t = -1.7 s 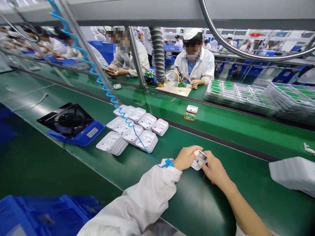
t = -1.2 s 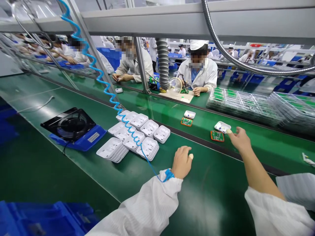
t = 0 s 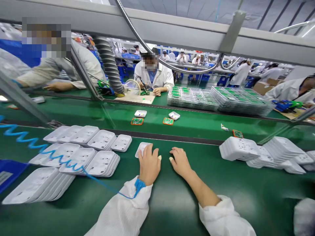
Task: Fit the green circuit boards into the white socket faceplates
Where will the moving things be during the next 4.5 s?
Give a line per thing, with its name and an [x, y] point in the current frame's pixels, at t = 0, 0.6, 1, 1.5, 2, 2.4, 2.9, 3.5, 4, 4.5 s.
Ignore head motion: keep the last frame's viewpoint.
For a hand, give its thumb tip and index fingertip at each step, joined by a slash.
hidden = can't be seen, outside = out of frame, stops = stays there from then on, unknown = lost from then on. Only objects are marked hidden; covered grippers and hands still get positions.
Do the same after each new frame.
green circuit board with orange rim: [238, 134] [238, 134] [238, 134] [173, 128] [161, 178] [159, 184] [159, 180] [159, 176] [161, 177] [161, 177]
left hand: [158, 156]/[159, 150] [172, 168]/[176, 166] [171, 169]/[175, 166] [165, 160]/[169, 154] [162, 164]/[164, 165] [164, 166]/[167, 165] [164, 167]/[167, 165] [164, 164]/[167, 157] [164, 166]/[167, 164] [165, 168]/[167, 169]
right hand: [172, 159]/[169, 154] [201, 125]/[204, 124] [210, 124]/[210, 124] [181, 140]/[179, 139] [183, 163]/[180, 164] [176, 164]/[173, 165] [170, 167]/[167, 167] [170, 166]/[167, 166] [174, 163]/[171, 165] [171, 166]/[169, 169]

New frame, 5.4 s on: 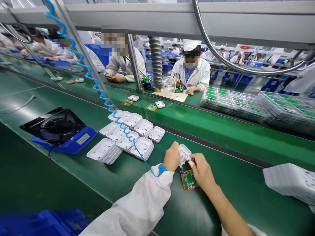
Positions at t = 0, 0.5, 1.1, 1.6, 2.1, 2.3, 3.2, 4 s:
white socket faceplate: [184, 154] [190, 166] [190, 163] [191, 164] [191, 165] [190, 164] [194, 166] [203, 114]
green circuit board with orange rim: [190, 180] [201, 181] [209, 167] [208, 168] [208, 169] hidden hidden [199, 119]
left hand: [176, 151]/[180, 149] [188, 159]/[190, 155] [186, 154]/[189, 155] [187, 155]/[191, 155] [187, 157]/[191, 155] [185, 155]/[189, 154] [192, 159]/[198, 159] [169, 140]/[166, 136]
right hand: [193, 162]/[190, 159] [196, 161]/[192, 159] [191, 164]/[189, 165] [193, 163]/[191, 164] [192, 164]/[190, 166] [192, 167]/[192, 165] [197, 172]/[195, 167] [200, 162]/[199, 155]

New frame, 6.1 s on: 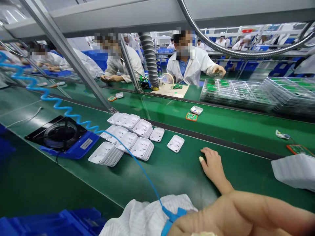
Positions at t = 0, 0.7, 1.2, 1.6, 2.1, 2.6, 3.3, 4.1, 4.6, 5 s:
green circuit board with orange rim: [298, 149] [298, 149] [298, 149] [271, 142] [255, 141] [220, 171] [209, 194] [209, 194] [209, 194] [204, 187]
clear plastic strip: hidden hidden hidden hidden hidden [252, 139] [244, 134] [274, 183] stops
right hand: [203, 157]/[200, 151] [203, 157]/[201, 151] [211, 152]/[209, 145] [252, 136]/[264, 135] [246, 132]/[265, 138] [216, 161]/[218, 160] [249, 136]/[247, 135] [224, 163]/[216, 155] [229, 168]/[226, 166] [222, 172]/[217, 171]

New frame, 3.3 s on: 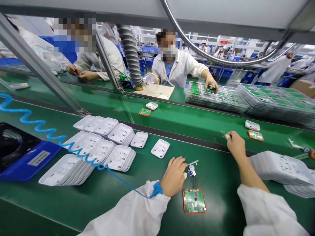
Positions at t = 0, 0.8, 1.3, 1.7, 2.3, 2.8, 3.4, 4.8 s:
white socket faceplate: [160, 148] [160, 148] [160, 148] [160, 148] [160, 148] [160, 148] [162, 149] [182, 174]
green circuit board with orange rim: [194, 201] [194, 201] [194, 201] [190, 194] [187, 200] [182, 201] [179, 193] [193, 189]
clear plastic strip: [224, 136] [249, 180] stops
left hand: [183, 175]/[189, 167] [184, 171]/[185, 171] [196, 176]/[190, 172] [190, 176]/[193, 172] [190, 180]/[193, 180] [183, 176]/[187, 176] [158, 143]/[158, 142] [179, 166]/[181, 164]
right hand: [228, 137]/[227, 137] [208, 165]/[201, 158] [213, 171]/[209, 169] [206, 176]/[202, 176] [200, 178]/[196, 180] [193, 175]/[190, 177] [185, 167]/[192, 168] [187, 167]/[185, 164]

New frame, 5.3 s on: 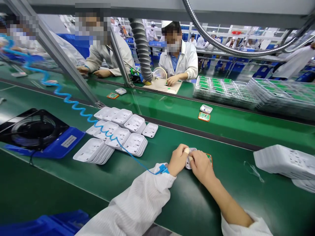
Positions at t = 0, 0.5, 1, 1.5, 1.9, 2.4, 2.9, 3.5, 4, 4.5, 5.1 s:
white socket faceplate: [190, 158] [190, 158] [194, 159] [199, 160] [199, 159] [217, 115] [221, 107] stops
green circuit board with orange rim: [208, 161] [209, 161] [214, 163] [216, 147] [216, 137] [217, 127] [213, 111] stops
white socket faceplate: [150, 130] [150, 130] [150, 130] [150, 130] [150, 130] [150, 130] [150, 129] [171, 137] stops
left hand: [186, 150]/[189, 150] [187, 150]/[190, 149] [188, 151]/[191, 149] [190, 152]/[194, 148] [190, 152]/[197, 150] [181, 146]/[184, 142] [163, 135]/[160, 131] [183, 149]/[183, 140] [213, 180]/[218, 170] [211, 178]/[215, 169] [211, 177]/[216, 169]
right hand: [192, 158]/[190, 159] [193, 158]/[190, 159] [192, 159]/[190, 159] [197, 160]/[200, 157] [196, 163]/[195, 158] [218, 123]/[221, 122] [200, 157]/[198, 150] [196, 158]/[192, 153] [191, 159]/[189, 148] unknown

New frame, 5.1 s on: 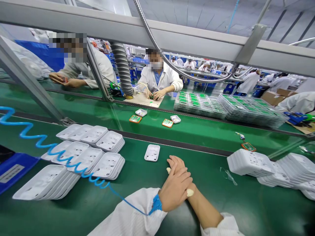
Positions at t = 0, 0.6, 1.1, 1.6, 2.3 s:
white socket faceplate: [152, 153] [152, 153] [152, 153] [152, 150] [141, 149]
left hand: [191, 190]/[195, 181] [191, 191]/[195, 180] [190, 189]/[196, 180] [154, 156]/[155, 149] [166, 162]/[168, 152]
right hand: [170, 166]/[166, 160] [170, 166]/[166, 160] [169, 164]/[165, 158] [172, 169]/[168, 161] [177, 165]/[173, 160]

